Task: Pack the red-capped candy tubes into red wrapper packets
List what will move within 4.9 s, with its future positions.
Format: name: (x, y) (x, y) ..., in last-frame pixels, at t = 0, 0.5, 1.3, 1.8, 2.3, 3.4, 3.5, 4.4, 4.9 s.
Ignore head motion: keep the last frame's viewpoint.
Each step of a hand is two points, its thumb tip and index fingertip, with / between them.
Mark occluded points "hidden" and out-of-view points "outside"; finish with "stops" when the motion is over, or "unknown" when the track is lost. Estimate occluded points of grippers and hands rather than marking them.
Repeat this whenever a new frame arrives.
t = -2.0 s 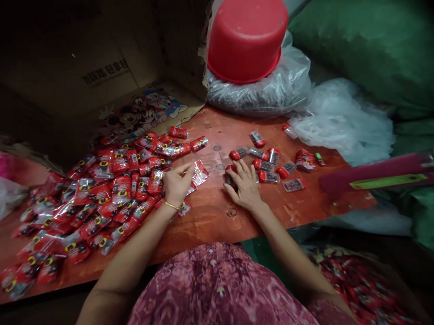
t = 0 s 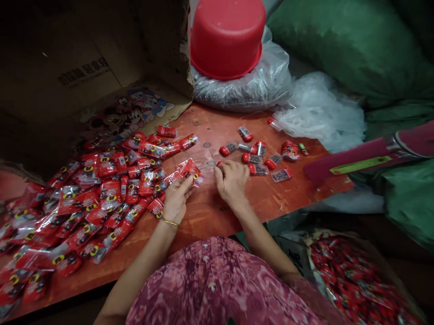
red-capped candy tube: (220, 168) (216, 174) (205, 190) (205, 182) (196, 182) hidden hidden hidden hidden
red-capped candy tube: (221, 172) (221, 172) (221, 172) (221, 172) (221, 172) (228, 172) (229, 174) (238, 174) (238, 174)
red wrapper packet: (193, 172) (192, 173) (196, 181) (193, 174) (188, 172) hidden hidden hidden hidden
red wrapper packet: hidden hidden hidden hidden hidden (190, 171) (190, 171) (199, 165) (214, 161)
left hand: (195, 176)/(191, 180) (190, 174)/(189, 178) (202, 181)/(199, 179) (202, 178)/(204, 182) (198, 176)/(200, 181) (179, 139)/(179, 142) unknown
right hand: (215, 169)/(214, 170) (217, 177)/(217, 174) (207, 188)/(207, 190) (205, 182)/(204, 183) (200, 186)/(200, 183) (224, 173)/(227, 166) (224, 176)/(228, 168) (206, 168)/(204, 177) (220, 165)/(218, 176)

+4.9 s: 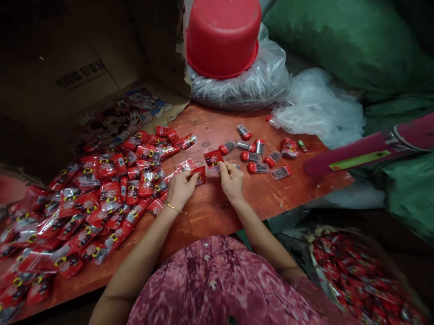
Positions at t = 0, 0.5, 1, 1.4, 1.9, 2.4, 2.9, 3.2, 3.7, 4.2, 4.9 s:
red-capped candy tube: (237, 169) (237, 169) (235, 176) (233, 180) (230, 176) (221, 197) (216, 193) (214, 189) (204, 182) (197, 172) hidden
red-capped candy tube: (227, 147) (227, 147) (227, 147) (227, 147) (227, 147) (227, 147) (227, 147) (227, 147) (227, 147) (227, 147) (225, 159)
red wrapper packet: (213, 161) (208, 166) (201, 173) (202, 173) (202, 174) (206, 177) (206, 178) (203, 172) (192, 172) (191, 168) hidden
red wrapper packet: (198, 175) (195, 164) (201, 163) stops
left hand: (198, 174)/(196, 180) (197, 167)/(197, 168) (203, 171)/(198, 177) (203, 172)/(199, 178) (202, 173)/(199, 179) (206, 176)/(203, 181) (204, 178)/(200, 185) (212, 182)/(207, 181) (205, 175)/(206, 180) (204, 170)/(205, 175) (176, 147)/(181, 149)
right hand: (219, 164)/(217, 175) (216, 166)/(212, 171) (231, 173)/(221, 169) (238, 179)/(229, 172) (234, 180)/(230, 177) (224, 196)/(220, 198) (220, 191)/(218, 194) (218, 189)/(213, 188) (208, 182)/(206, 184) (201, 179)/(204, 177) (220, 162)/(223, 152)

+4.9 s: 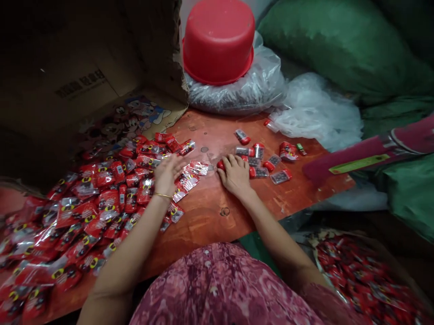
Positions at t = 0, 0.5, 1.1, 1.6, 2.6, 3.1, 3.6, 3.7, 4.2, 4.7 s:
red-capped candy tube: (224, 163) (225, 176) (232, 177) (230, 175) (219, 196) (215, 188) (205, 184) (203, 184) (190, 174) hidden
red-capped candy tube: (259, 172) (259, 172) (259, 172) (259, 172) (259, 172) (259, 172) (259, 172) (259, 172) (259, 172) (237, 178)
red wrapper packet: (199, 169) (203, 170) (202, 181) (199, 180) (202, 182) (201, 173) (194, 176) (190, 175) (178, 167) hidden
left hand: (174, 154)/(180, 155) (204, 172)/(205, 168) (209, 184)/(205, 192) (203, 179)/(198, 185) (210, 186)/(207, 191) (210, 184)/(209, 187) (208, 185)/(208, 186) (206, 184)/(207, 185) (192, 173)/(193, 179) (183, 157)/(184, 156)
right hand: (219, 167)/(222, 157) (221, 177)/(221, 170) (212, 180)/(210, 190) (232, 175)/(227, 164) (215, 197)/(215, 196) (212, 188)/(212, 187) (206, 190)/(207, 185) (204, 193)/(206, 181) (189, 178)/(193, 172) (233, 178)/(239, 172)

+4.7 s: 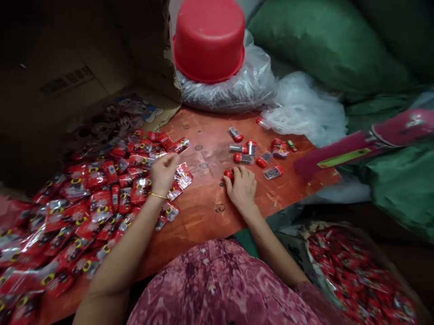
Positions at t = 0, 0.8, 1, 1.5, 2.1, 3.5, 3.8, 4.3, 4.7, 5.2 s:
red-capped candy tube: (231, 175) (227, 178) (227, 178) (227, 178) (227, 178) (222, 197) (217, 203) (215, 198) (210, 192) (199, 189)
red wrapper packet: (183, 175) (186, 182) (187, 183) (189, 184) (193, 176) (196, 185) (197, 187) (198, 188) (197, 182) (191, 182)
left hand: (177, 156)/(178, 155) (188, 179)/(189, 176) (188, 183)/(190, 182) (189, 180)/(192, 181) (194, 177)/(193, 176) (196, 179)/(194, 186) (198, 181)/(196, 187) (199, 180)/(199, 188) (210, 188)/(204, 189) (204, 186)/(203, 192)
right hand: (227, 176)/(232, 169) (197, 182)/(195, 178) (198, 180)/(196, 179) (201, 183)/(197, 184) (198, 177)/(199, 188) (219, 203)/(222, 199) (215, 207)/(217, 205) (212, 199)/(213, 198) (214, 192)/(212, 193) (207, 192)/(207, 194)

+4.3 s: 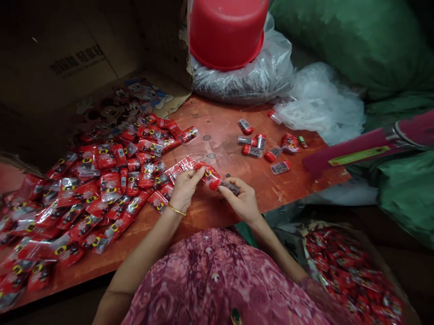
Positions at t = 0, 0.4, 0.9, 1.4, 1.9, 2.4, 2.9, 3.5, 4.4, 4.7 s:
red-capped candy tube: (224, 186) (219, 179) (209, 175) (188, 165) hidden hidden hidden hidden hidden hidden
red-capped candy tube: (252, 151) (252, 151) (252, 151) (252, 151) (246, 153) (234, 165) (238, 165) (238, 165) (226, 186) (221, 184)
red wrapper packet: (208, 174) (207, 169) (202, 168) (180, 160) hidden hidden hidden hidden hidden hidden
red wrapper packet: hidden (190, 166) (190, 166) (190, 166) (190, 166) (195, 168) (196, 162) (205, 168) (210, 171) (210, 171)
left hand: (209, 167)/(207, 176) (219, 176)/(212, 176) (214, 172)/(212, 179) (191, 161)/(193, 170) (154, 145)/(161, 148) (196, 171)/(197, 170) (196, 166)/(197, 161) (209, 166)/(205, 172) (208, 166)/(206, 173) (211, 168)/(207, 178)
right hand: (220, 187)/(220, 187) (223, 180)/(219, 182) (215, 180)/(214, 182) (191, 173)/(196, 177) (236, 157)/(243, 147) (226, 168)/(228, 161) (199, 168)/(193, 164) (208, 168)/(203, 174) (228, 185)/(223, 188) (224, 180)/(219, 183)

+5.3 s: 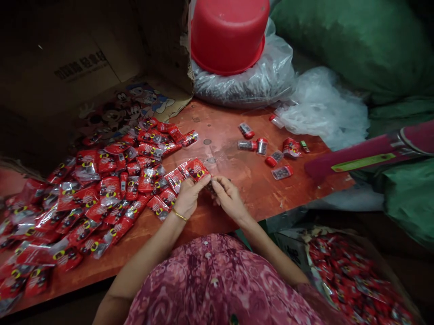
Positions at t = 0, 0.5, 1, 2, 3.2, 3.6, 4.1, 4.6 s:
red-capped candy tube: (210, 182) (204, 179) (195, 176) (187, 177) hidden hidden hidden hidden
red-capped candy tube: (282, 172) (282, 172) (282, 172) (282, 172) hidden (236, 165) (235, 165) (235, 168)
red wrapper packet: (199, 170) (193, 165) (185, 169) (181, 169) hidden hidden hidden hidden
red wrapper packet: hidden hidden hidden hidden (192, 173) (192, 173) (193, 173) (200, 168)
left hand: (212, 175)/(210, 180) (206, 170)/(207, 176) (201, 174)/(205, 182) (196, 171)/(200, 174) (108, 151)/(98, 145) (184, 172)/(180, 167) (194, 179)/(197, 177) (199, 171)/(199, 163)
right hand: (213, 183)/(211, 184) (209, 184)/(215, 187) (202, 184)/(207, 186) (198, 183)/(198, 191) (268, 168)/(281, 163) (229, 169)/(236, 158) (232, 170)/(231, 163) (204, 171)/(199, 171)

